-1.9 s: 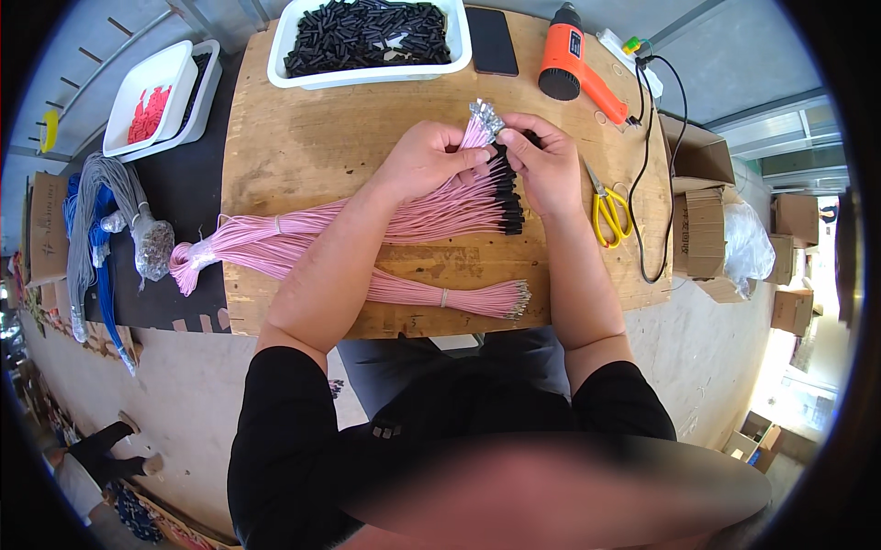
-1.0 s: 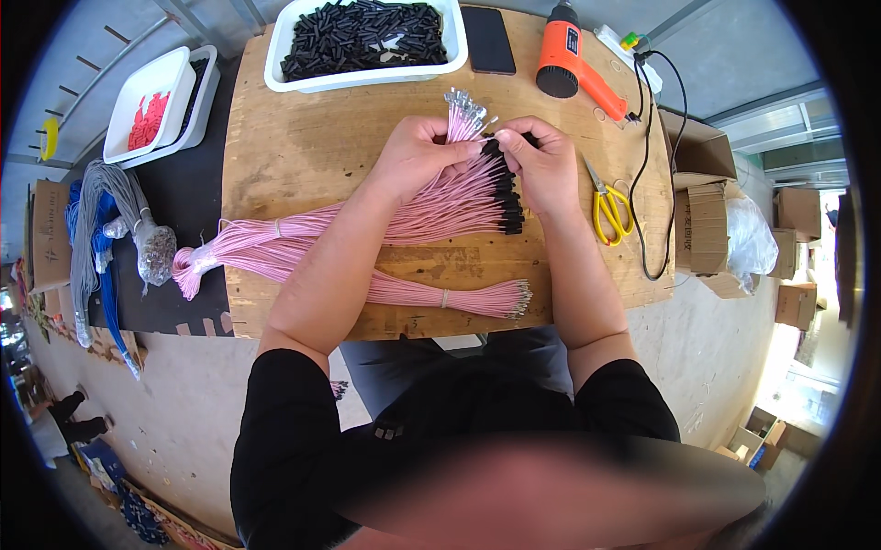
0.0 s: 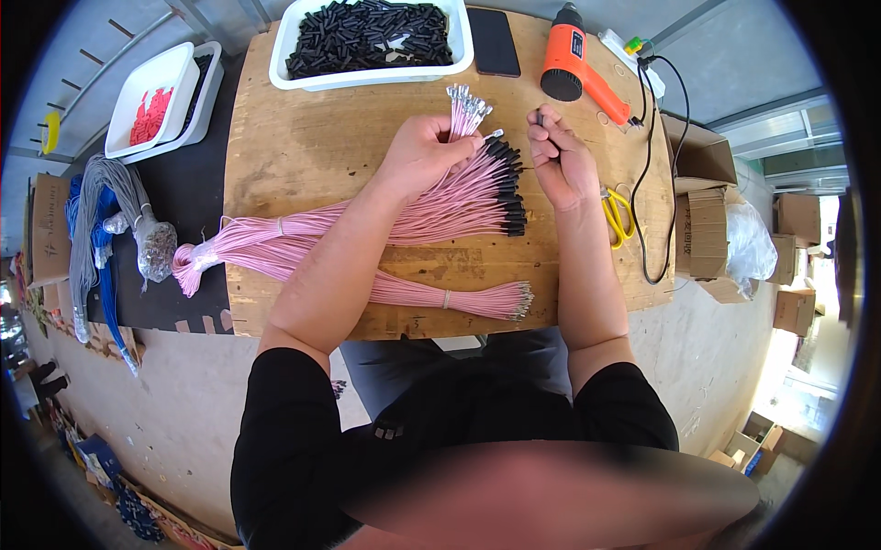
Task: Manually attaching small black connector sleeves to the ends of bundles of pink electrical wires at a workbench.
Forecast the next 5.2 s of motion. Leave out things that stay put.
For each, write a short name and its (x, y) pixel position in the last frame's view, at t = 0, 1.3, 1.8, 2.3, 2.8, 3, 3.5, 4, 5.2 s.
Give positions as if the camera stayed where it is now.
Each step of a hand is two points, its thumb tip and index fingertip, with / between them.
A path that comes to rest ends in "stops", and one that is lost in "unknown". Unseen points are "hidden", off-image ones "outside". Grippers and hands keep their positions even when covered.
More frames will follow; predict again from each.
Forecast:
handful of black sleeves: (541, 122) (536, 135) (539, 138) (540, 138) (534, 152) (533, 157) (529, 161) hidden (529, 146)
right hand: (549, 123)/(541, 110) (520, 135)/(514, 120) (515, 136)/(511, 123) (514, 135)/(511, 126) (528, 123)/(516, 126) (527, 125)/(513, 132) (521, 126)/(509, 131) (508, 114)/(513, 108) (502, 141)/(496, 137)

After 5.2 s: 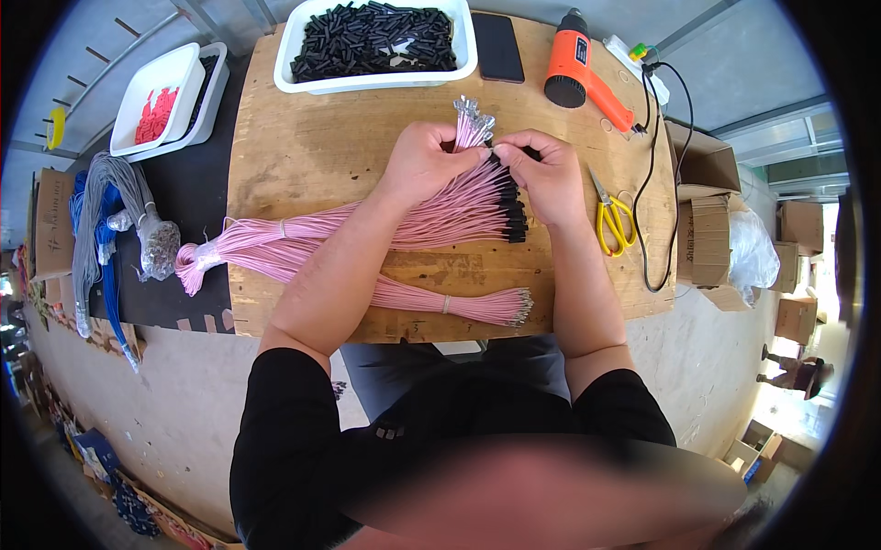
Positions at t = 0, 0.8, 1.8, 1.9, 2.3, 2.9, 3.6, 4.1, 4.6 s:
right hand: (505, 148)/(499, 144) (509, 148)/(509, 135) (530, 130)/(515, 130) (531, 129)/(513, 134) (520, 134)/(503, 137) (463, 198)/(457, 187) (512, 145)/(511, 133) (505, 155)/(498, 134) (503, 157)/(496, 133)

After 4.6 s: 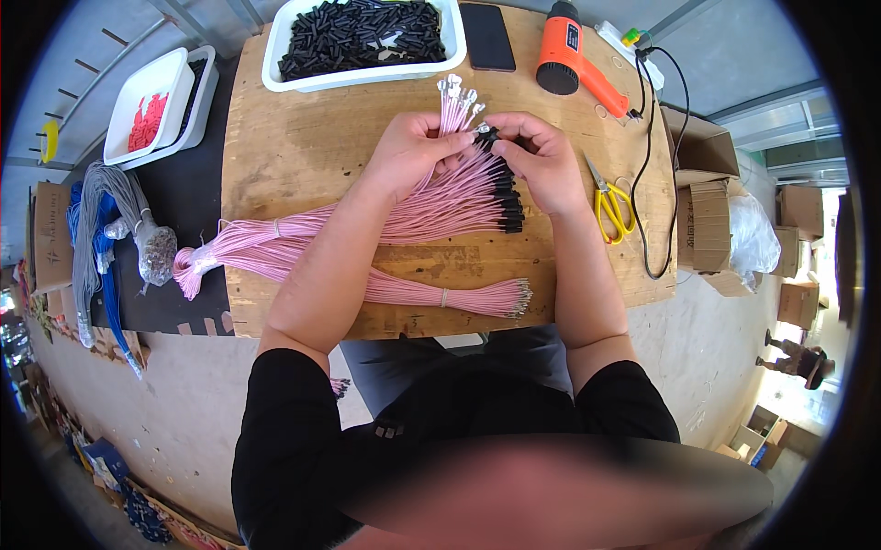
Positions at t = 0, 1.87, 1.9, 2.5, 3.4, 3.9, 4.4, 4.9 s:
handful of black sleeves: (526, 143) (526, 141) (526, 141) (528, 152) (543, 138) (539, 153) hidden hidden
right hand: (496, 147)/(487, 122) (500, 147)/(498, 131) (500, 148)/(498, 132) (516, 125)/(504, 126) (539, 119)/(527, 106) (524, 120)/(514, 119) (507, 132)/(504, 121) (505, 134)/(503, 124)

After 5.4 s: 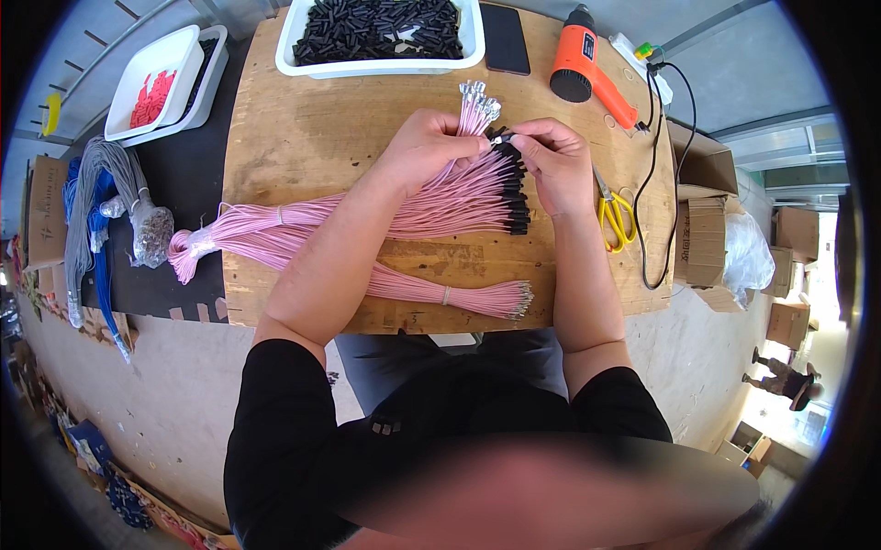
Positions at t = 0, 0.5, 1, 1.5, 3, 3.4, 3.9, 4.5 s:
handful of black sleeves: hidden hidden (539, 156) (533, 161) hidden hidden (555, 124) (549, 137)
right hand: (517, 140)/(516, 128) (514, 140)/(514, 129) (533, 126)/(517, 129) (521, 130)/(510, 133) (512, 133)/(511, 128) (511, 136)/(512, 129) (552, 126)/(549, 111) (550, 122)/(540, 105)

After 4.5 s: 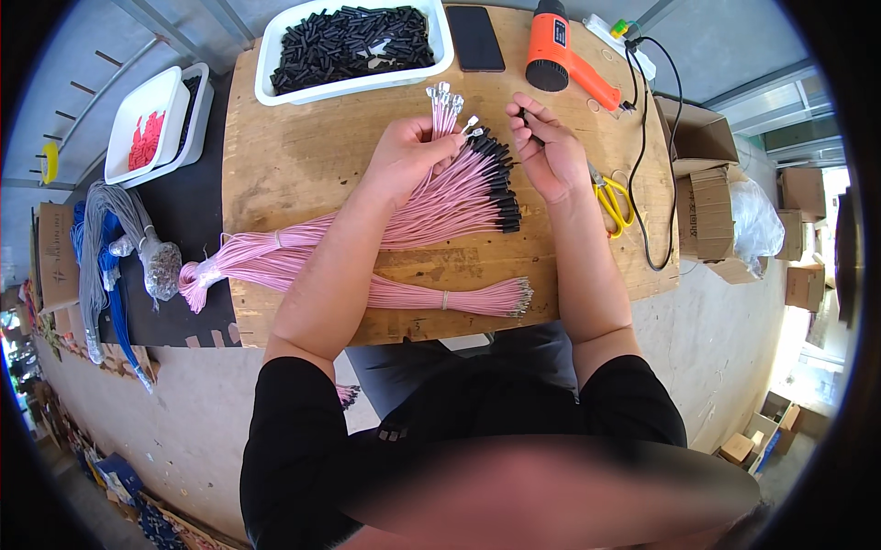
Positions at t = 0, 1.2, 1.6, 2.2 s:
right hand: (530, 115)/(518, 100) (500, 136)/(496, 124) stops

